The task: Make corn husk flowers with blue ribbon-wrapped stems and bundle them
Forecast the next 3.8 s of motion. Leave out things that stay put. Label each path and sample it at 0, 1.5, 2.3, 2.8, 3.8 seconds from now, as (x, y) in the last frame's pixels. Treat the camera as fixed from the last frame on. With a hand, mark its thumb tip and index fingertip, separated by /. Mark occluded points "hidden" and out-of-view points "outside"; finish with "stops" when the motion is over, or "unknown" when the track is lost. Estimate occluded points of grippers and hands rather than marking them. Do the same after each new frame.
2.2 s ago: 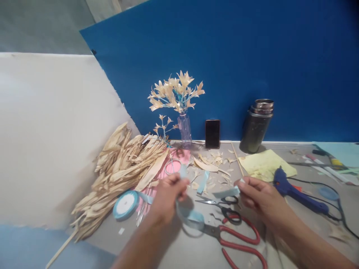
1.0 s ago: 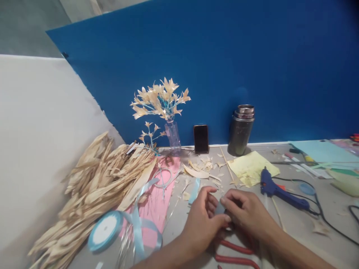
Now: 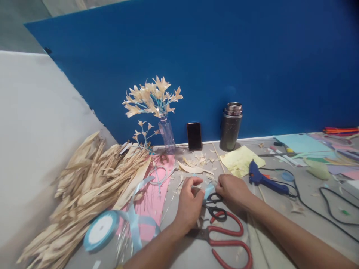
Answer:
blue hot glue gun: (264, 179) (264, 179) (270, 168) (280, 158) hidden
corn husk flower on thin stem: hidden (208, 147) (223, 145) (217, 149) (217, 152)
left hand: (202, 190)/(202, 182) (218, 171)/(218, 173) (229, 158)/(226, 161) (223, 168)/(221, 173) (223, 173)/(223, 180)
right hand: (221, 185)/(221, 189) (267, 182)/(267, 177) (272, 172)/(271, 174) (279, 164)/(259, 166) unknown

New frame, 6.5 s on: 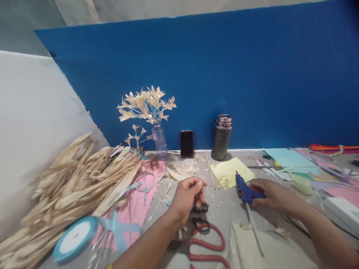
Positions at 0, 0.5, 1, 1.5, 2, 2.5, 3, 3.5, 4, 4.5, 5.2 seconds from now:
blue hot glue gun: (250, 189) (243, 194) (248, 197) stops
short light blue ribbon strip: (171, 200) (171, 200) (171, 200) (171, 200) (171, 200) (183, 194) (194, 187) (194, 189) (195, 187) (195, 189) (194, 196)
corn husk flower on thin stem: (199, 161) (201, 168) (203, 170) (209, 179) (220, 164) (208, 173) (200, 168) (193, 174) (194, 176) stops
left hand: (205, 180)/(206, 185) (209, 193)/(210, 197) (210, 195)/(211, 199) (220, 211)/(221, 214) (158, 211)/(161, 215) (185, 189)/(182, 190) (193, 184)/(192, 189) (192, 183)/(191, 187) (191, 180)/(193, 184) (196, 184)/(192, 185) (196, 183)/(194, 190)

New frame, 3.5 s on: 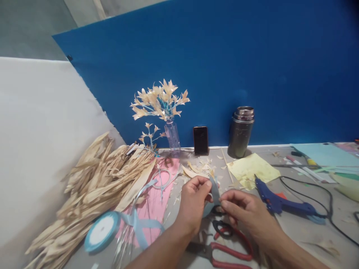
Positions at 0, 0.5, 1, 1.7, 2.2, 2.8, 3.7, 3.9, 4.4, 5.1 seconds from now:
short light blue ribbon strip: (214, 190) (216, 188) (217, 191) (216, 199) (219, 199) (219, 200) (220, 202) (220, 202) (216, 193) (219, 208)
corn husk flower on thin stem: (213, 174) (213, 175) (214, 176) (213, 178) (214, 179) (215, 180) (216, 185) (215, 183) (217, 188) (222, 192)
left hand: (212, 183)/(211, 187) (211, 181)/(213, 185) (218, 186)/(212, 186) (217, 185)/(215, 192) (217, 185)/(214, 189) (218, 186)/(214, 187) (224, 193)/(220, 193) (215, 186)/(217, 191) (225, 197)/(215, 194) (220, 196)/(215, 194)
right hand: (219, 202)/(221, 206) (219, 202)/(221, 205) (219, 203)/(222, 208) (220, 206)/(224, 210) (221, 202)/(226, 211) (221, 205)/(226, 213) (221, 207)/(227, 215) (222, 206)/(227, 213) (224, 210)/(228, 215) (219, 213)/(227, 222)

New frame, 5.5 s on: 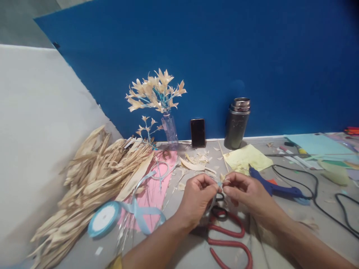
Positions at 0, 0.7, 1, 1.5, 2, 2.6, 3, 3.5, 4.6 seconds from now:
short light blue ribbon strip: (219, 190) (223, 206) (222, 207) (218, 212) (219, 207) (227, 191) (230, 192) (225, 192) (221, 197)
corn husk flower on thin stem: (223, 180) (230, 180) (229, 180) (230, 181) (231, 181) (234, 180) (236, 180) (235, 182) (232, 181)
left hand: (221, 187)/(216, 190) (228, 190)/(226, 197) (230, 194)/(224, 199) (230, 193)/(225, 200) (229, 191)/(226, 200) (226, 193)/(225, 199) (228, 194)/(226, 200) (228, 193)/(223, 197) (227, 196)/(228, 204)
right hand: (220, 188)/(226, 188) (225, 183)/(230, 194) (224, 183)/(230, 195) (230, 195)/(223, 192) (228, 189)/(227, 189) (229, 186)/(232, 190) (231, 189)/(233, 191) (228, 188)/(235, 192) (227, 185)/(240, 194)

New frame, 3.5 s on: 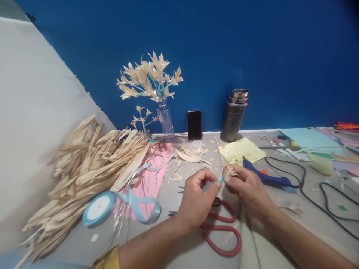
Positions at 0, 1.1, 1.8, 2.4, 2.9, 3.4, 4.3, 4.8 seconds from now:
short light blue ribbon strip: (219, 182) (214, 186) (217, 183) (225, 197) (216, 192) (216, 180) (202, 174) (212, 160)
corn husk flower on thin stem: (229, 172) (226, 171) (221, 172) (225, 169) (225, 173) (224, 172) (213, 166) (225, 154)
left hand: (221, 182)/(216, 186) (220, 185)/(221, 192) (220, 188)/(214, 189) (223, 180)/(218, 188) (230, 202)/(221, 186) (213, 175)/(215, 186) (206, 175)/(206, 180) (212, 162)/(214, 164)
right hand: (222, 177)/(228, 181) (221, 175)/(233, 183) (219, 180)/(220, 188) (220, 175)/(227, 184) (216, 177)/(228, 183) (219, 174)/(228, 181) (259, 171)/(252, 166) (269, 179)/(259, 172)

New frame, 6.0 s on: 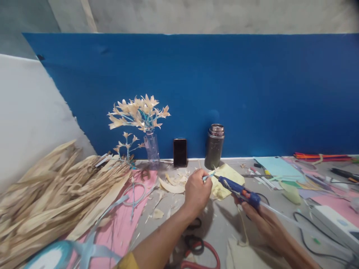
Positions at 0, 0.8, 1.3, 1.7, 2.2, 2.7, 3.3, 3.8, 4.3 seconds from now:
short light blue ribbon strip: (207, 177) (207, 178) (206, 178) (206, 179) (206, 180) (204, 179) (235, 194) (237, 199) (238, 199)
corn husk flower on thin stem: (216, 172) (216, 173) (215, 173) (214, 173) (215, 175) (214, 174) (242, 187) (247, 190) (246, 192)
left hand: (207, 180)/(209, 182) (209, 180)/(211, 183) (206, 180)/(210, 182) (208, 180)/(211, 182) (209, 181)/(212, 184) (209, 180)/(210, 182) (241, 198)/(236, 202) (244, 203)/(239, 206) (242, 206)/(238, 206)
right hand: (240, 202)/(234, 196) (239, 201)/(233, 193) (242, 197)/(237, 200) (240, 201)/(234, 199) (241, 199)/(234, 202) (238, 198)/(235, 199) (247, 197)/(237, 193) (247, 193)/(249, 197) (249, 196)/(237, 189)

